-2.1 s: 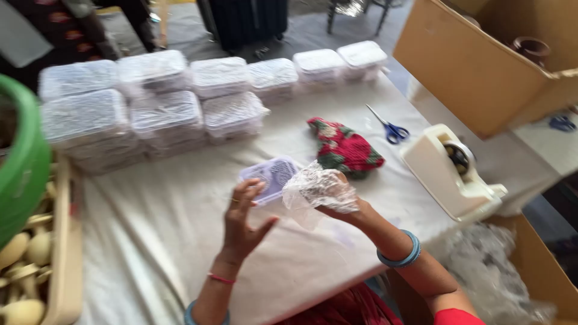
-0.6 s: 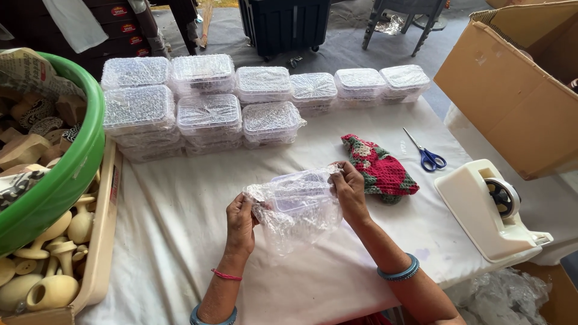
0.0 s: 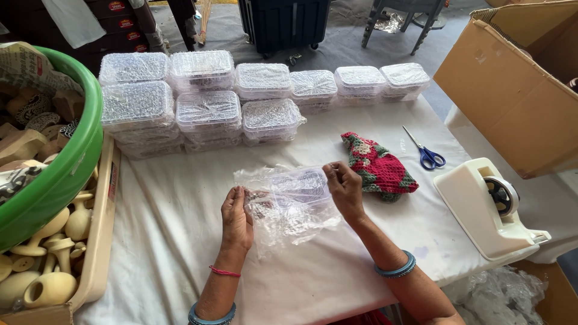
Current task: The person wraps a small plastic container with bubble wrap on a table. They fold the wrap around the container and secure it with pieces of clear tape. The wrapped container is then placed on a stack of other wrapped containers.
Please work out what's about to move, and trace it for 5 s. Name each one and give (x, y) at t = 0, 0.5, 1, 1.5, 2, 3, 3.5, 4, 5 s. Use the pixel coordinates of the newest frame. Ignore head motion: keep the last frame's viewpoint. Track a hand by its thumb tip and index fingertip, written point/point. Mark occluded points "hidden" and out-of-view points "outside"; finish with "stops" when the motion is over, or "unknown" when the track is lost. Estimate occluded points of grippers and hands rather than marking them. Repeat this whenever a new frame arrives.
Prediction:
clear bubble wrap sheet: (289, 204) (293, 204) (296, 202) (293, 210) (304, 223) (297, 205) (291, 196) (287, 199) (285, 198)
left hand: (240, 188)/(246, 191) (246, 187)/(254, 191) (251, 191)/(255, 190) (257, 194)/(258, 193) (282, 209)/(284, 206) (256, 184)/(250, 172) (255, 165)/(249, 154) (261, 190)/(246, 178) (247, 190)/(248, 182)
right hand: (326, 168)/(325, 173) (333, 161)/(331, 169) (337, 158)/(334, 167) (329, 168)/(334, 154) (286, 209)/(293, 172) (333, 160)/(332, 151) (308, 179)/(306, 168) (296, 194)/(297, 171) (298, 190)/(297, 171)

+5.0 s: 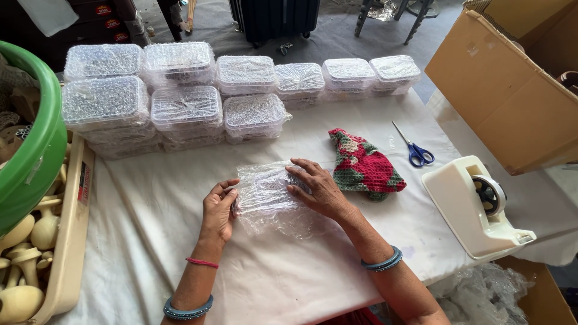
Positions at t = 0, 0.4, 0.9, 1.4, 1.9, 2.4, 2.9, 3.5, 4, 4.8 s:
clear bubble wrap sheet: (275, 197) (273, 195) (293, 194) (294, 193) (294, 190) (291, 190) (289, 190) (284, 192) (288, 194) (290, 191)
left hand: (236, 189)/(237, 181) (234, 193)/(232, 183) (288, 199)/(278, 172) (295, 203)/(277, 173) (294, 203)/(275, 174) (295, 203)/(277, 174) (297, 207)/(277, 174) (292, 213)/(278, 175) (283, 201)/(278, 178) (285, 201)/(278, 177)
right hand: (288, 189)/(287, 169) (287, 189)/(286, 171) (329, 158)/(328, 163) (338, 161)/(336, 151) (320, 174)/(317, 159) (320, 162)/(324, 151) (309, 170)/(315, 161) (287, 208)/(289, 166) (305, 209)/(299, 194) (302, 224)/(303, 225)

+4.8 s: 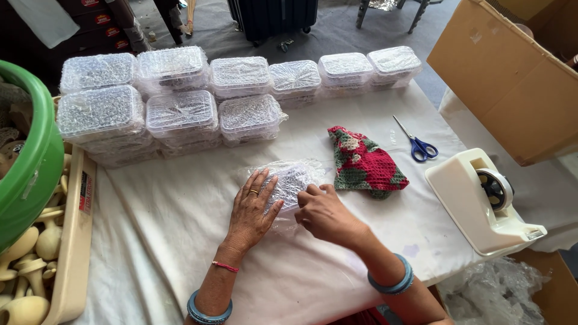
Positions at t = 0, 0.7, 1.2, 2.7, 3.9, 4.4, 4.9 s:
small clear lilac plastic container: (284, 190) (282, 192) (285, 190) (283, 190) (275, 184) stops
clear bubble wrap sheet: (287, 191) (282, 194) (284, 192) (283, 197) (266, 182) stops
left hand: (283, 202)/(276, 177) (275, 195)/(269, 172) (286, 226)/(265, 170) (278, 200)/(252, 165) (234, 181)/(227, 172) (213, 180)/(225, 177) (233, 182)/(241, 181)
right hand: (300, 224)/(302, 225) (281, 202)/(279, 172) (296, 221)/(291, 162) (293, 200)/(299, 155) (295, 188)/(301, 170) (285, 202)/(283, 185) (282, 204)/(282, 189)

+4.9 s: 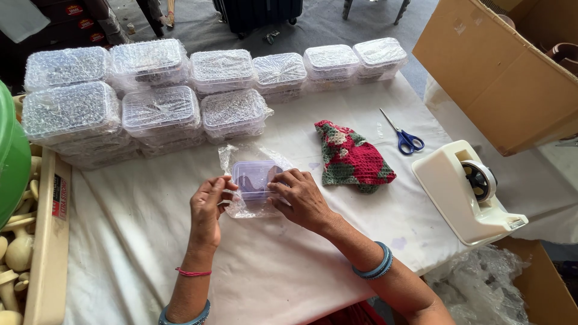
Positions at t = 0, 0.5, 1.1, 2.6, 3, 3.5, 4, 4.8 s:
small clear lilac plastic container: (262, 181) (263, 178) (264, 178) (263, 185) (262, 184) (261, 186) (264, 196) (272, 194)
clear bubble wrap sheet: (256, 181) (257, 182) (258, 181) (266, 194) (264, 194) (262, 196) (266, 201) (271, 200)
left hand: (220, 181)/(228, 179) (244, 187)/(248, 186) (242, 187)/(247, 187) (265, 178)/(237, 145) (260, 177)/(253, 165) (225, 177)/(230, 165) (240, 205)/(238, 199) (272, 195)/(271, 179)
right hand: (271, 201)/(271, 186) (272, 200)/(270, 187) (272, 201)/(271, 188) (293, 158)/(293, 156) (282, 166)/(281, 161) (287, 167)/(284, 164) (289, 169)/(288, 169) (312, 205)/(305, 195)

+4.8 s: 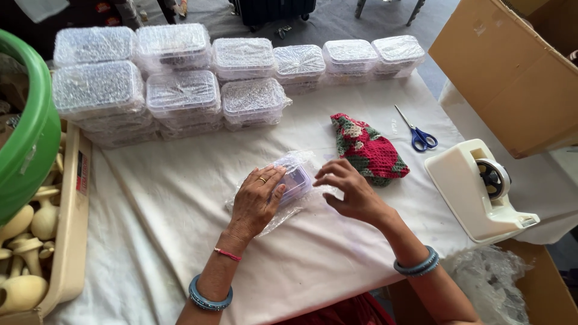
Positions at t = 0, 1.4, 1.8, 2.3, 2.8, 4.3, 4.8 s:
left hand: (283, 184)/(283, 168) (290, 194)/(293, 182) (284, 190)/(286, 176) (284, 189)/(286, 177) (282, 190)/(286, 177) (291, 201)/(286, 178) (287, 202)/(284, 170)
right hand: (322, 196)/(316, 186) (318, 180)/(321, 180) (309, 211)/(309, 202) (300, 222)/(295, 212) (300, 216)/(297, 207) (292, 204)/(297, 200) (301, 185)/(304, 178)

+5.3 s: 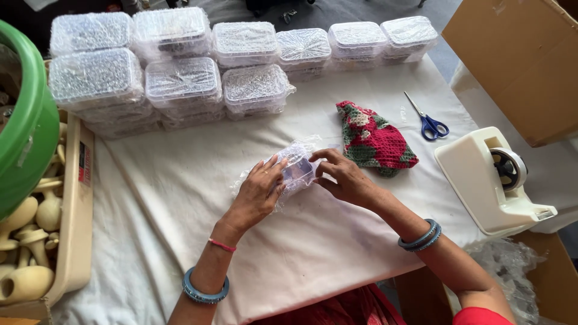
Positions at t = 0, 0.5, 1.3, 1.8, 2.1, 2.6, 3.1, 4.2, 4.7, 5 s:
small clear lilac plastic container: (288, 172) (307, 161) (297, 163) (296, 164) (293, 163) (295, 162) (304, 162) stops
clear bubble wrap sheet: (286, 172) (304, 162) (292, 165) (287, 168) (291, 164) (291, 164) (301, 164) stops
left hand: (284, 184)/(287, 160) (298, 173)/(310, 150) (287, 189)/(278, 161) (259, 171)/(254, 178) (284, 170)/(274, 145) (291, 165)/(291, 149) (296, 165)/(295, 152) (314, 181)/(301, 152) (316, 184)/(303, 149) (315, 184)/(304, 155)
right hand: (314, 182)/(319, 176) (327, 175)/(332, 168) (301, 176)/(302, 143) (299, 176)/(301, 144) (296, 177)/(298, 145) (304, 162)/(302, 142) (324, 184)/(323, 165) (323, 163)/(323, 157) (324, 165)/(327, 160) (329, 161)/(329, 152)

